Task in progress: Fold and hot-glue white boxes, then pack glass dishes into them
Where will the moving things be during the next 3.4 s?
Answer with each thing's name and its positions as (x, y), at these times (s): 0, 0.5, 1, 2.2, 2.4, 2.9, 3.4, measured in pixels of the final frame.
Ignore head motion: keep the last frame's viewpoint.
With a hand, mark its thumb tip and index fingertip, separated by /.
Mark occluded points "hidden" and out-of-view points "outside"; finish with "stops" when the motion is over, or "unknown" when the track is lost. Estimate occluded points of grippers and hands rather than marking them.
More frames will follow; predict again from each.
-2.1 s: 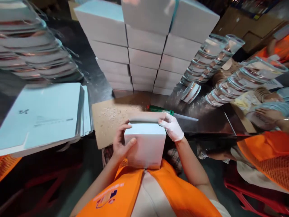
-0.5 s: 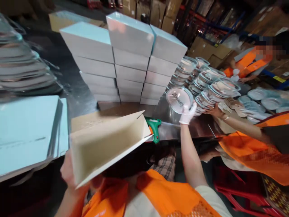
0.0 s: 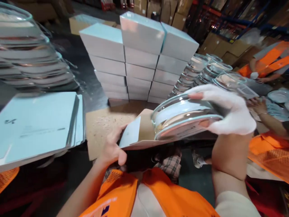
green hot glue gun: (155, 118) (155, 118) (157, 121) (155, 142) (156, 138) (159, 121) hidden
white cardboard box: (140, 133) (139, 131) (137, 132) (138, 144) (138, 144) (130, 144) (140, 142)
round glass dish with lid: (185, 118) (137, 134) hidden hidden hidden hidden hidden
left hand: (124, 162)/(129, 125) (128, 151)/(127, 136) (130, 153)/(126, 139) (141, 141)/(137, 135) (139, 142)/(135, 136) (125, 142)/(118, 136) (133, 141)/(125, 134)
right hand: (192, 122)/(183, 94) (158, 145)/(159, 120) (160, 123)/(161, 121) (149, 148)/(153, 149) (150, 147)/(154, 148) (157, 120)/(154, 129) (150, 123)/(148, 119)

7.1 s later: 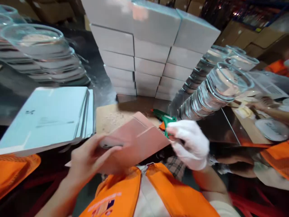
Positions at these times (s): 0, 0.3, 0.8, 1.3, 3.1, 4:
white cardboard box: (129, 145) (126, 160) (125, 159) (146, 148) (139, 145) (143, 153)
left hand: (118, 150)/(111, 140) (121, 161)/(119, 151) (117, 172)/(117, 153) (135, 166)/(131, 153) (133, 146)/(130, 140) (132, 144)/(128, 135)
right hand: (165, 139)/(158, 133) (149, 154)/(145, 149) (164, 159)/(163, 143) (156, 146)/(160, 133) unknown

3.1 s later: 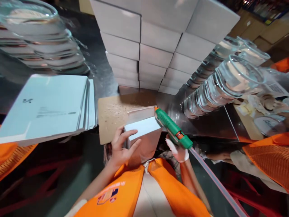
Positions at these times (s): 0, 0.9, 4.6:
white cardboard box: (143, 137) (148, 145) (140, 122)
left hand: (137, 138)/(134, 132) (137, 137)/(133, 128) (130, 137)/(128, 129)

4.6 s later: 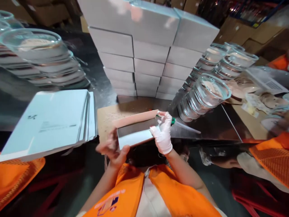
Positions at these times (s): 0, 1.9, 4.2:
green hot glue gun: (173, 121) (169, 123) (161, 122)
white cardboard box: (137, 130) (136, 144) (196, 2)
right hand: (150, 124)/(158, 112) (162, 129)/(161, 133) (198, 27)/outside

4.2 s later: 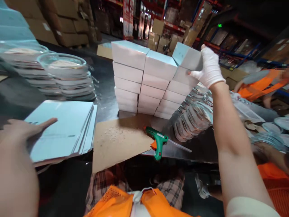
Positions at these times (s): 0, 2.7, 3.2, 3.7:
green hot glue gun: (157, 139) (172, 134) hidden hidden
white cardboard box: (187, 57) (194, 67) stops
white cardboard box: hidden (133, 164) (141, 163) (132, 163)
right hand: (189, 72)/(204, 45) (163, 149)/(164, 152) unknown

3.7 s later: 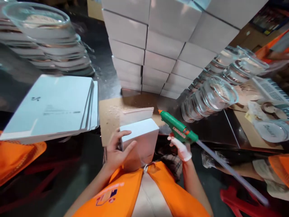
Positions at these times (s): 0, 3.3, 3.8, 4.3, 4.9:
green hot glue gun: hidden (169, 133) (169, 133) (169, 133) (189, 119)
white cardboard box: (139, 141) (165, 118) (147, 122) (144, 124) (144, 134)
round glass dish with lid: (221, 92) hidden (151, 123) hidden hidden
left hand: (134, 140)/(130, 133) (166, 152)/(152, 110) unknown

